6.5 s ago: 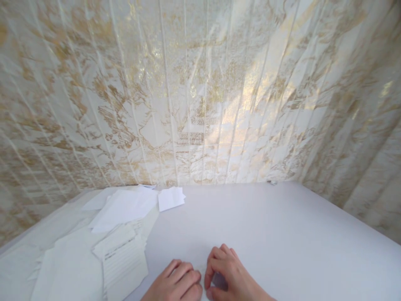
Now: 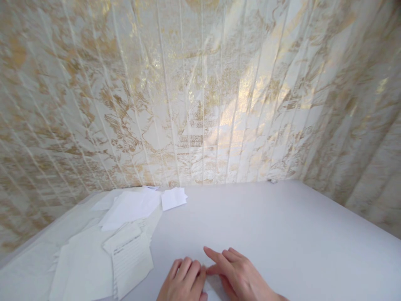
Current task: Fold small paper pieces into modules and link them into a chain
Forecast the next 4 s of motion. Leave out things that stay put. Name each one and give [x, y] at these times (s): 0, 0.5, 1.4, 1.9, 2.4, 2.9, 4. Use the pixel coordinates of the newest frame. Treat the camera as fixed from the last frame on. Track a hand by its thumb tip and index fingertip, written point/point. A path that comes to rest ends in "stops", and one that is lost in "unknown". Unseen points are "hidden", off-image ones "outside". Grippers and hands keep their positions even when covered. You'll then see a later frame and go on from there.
small folded white paper piece: [212, 283] [211, 280] [204, 273] [202, 269] [204, 271] [203, 268] [205, 275]
left hand: [210, 282]/[205, 274] [206, 276]/[206, 276] [193, 277]/[196, 283] [194, 271]/[196, 277] [195, 274]/[200, 269] [191, 280]/[203, 263] [188, 285]/[199, 283]
right hand: [222, 268]/[204, 253] [223, 286]/[208, 274] [213, 277]/[210, 281] [214, 271]/[209, 273] [222, 276]/[206, 265] [217, 282]/[210, 266] [213, 271]/[213, 278]

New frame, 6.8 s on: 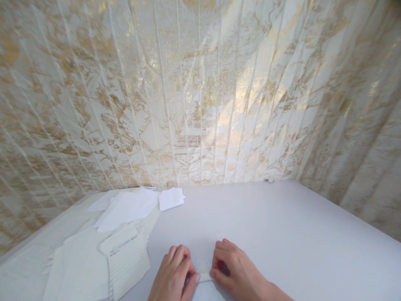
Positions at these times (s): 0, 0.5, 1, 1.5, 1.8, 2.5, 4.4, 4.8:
left hand: [194, 273]/[192, 282] [191, 270]/[191, 279] [192, 266]/[193, 272] [192, 266]/[197, 272] [191, 266]/[197, 272] [188, 270]/[193, 279] [213, 276]/[211, 258] [203, 262]/[201, 267]
right hand: [217, 270]/[217, 275] [214, 266]/[213, 268] [209, 271]/[205, 274] [206, 287]/[206, 289] [225, 275]/[223, 293] [209, 276]/[208, 282] [213, 267]/[202, 275] [212, 260]/[203, 263]

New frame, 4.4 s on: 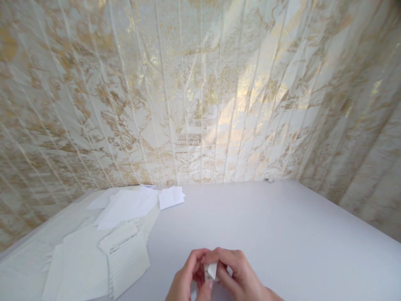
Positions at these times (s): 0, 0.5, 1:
small folded white paper piece: [210, 271] [209, 269] [205, 258]
left hand: [213, 274]/[211, 257] [203, 260]/[201, 265] [207, 260]/[204, 267]
right hand: [213, 265]/[202, 273] [212, 258]/[203, 261] [209, 253]/[212, 262]

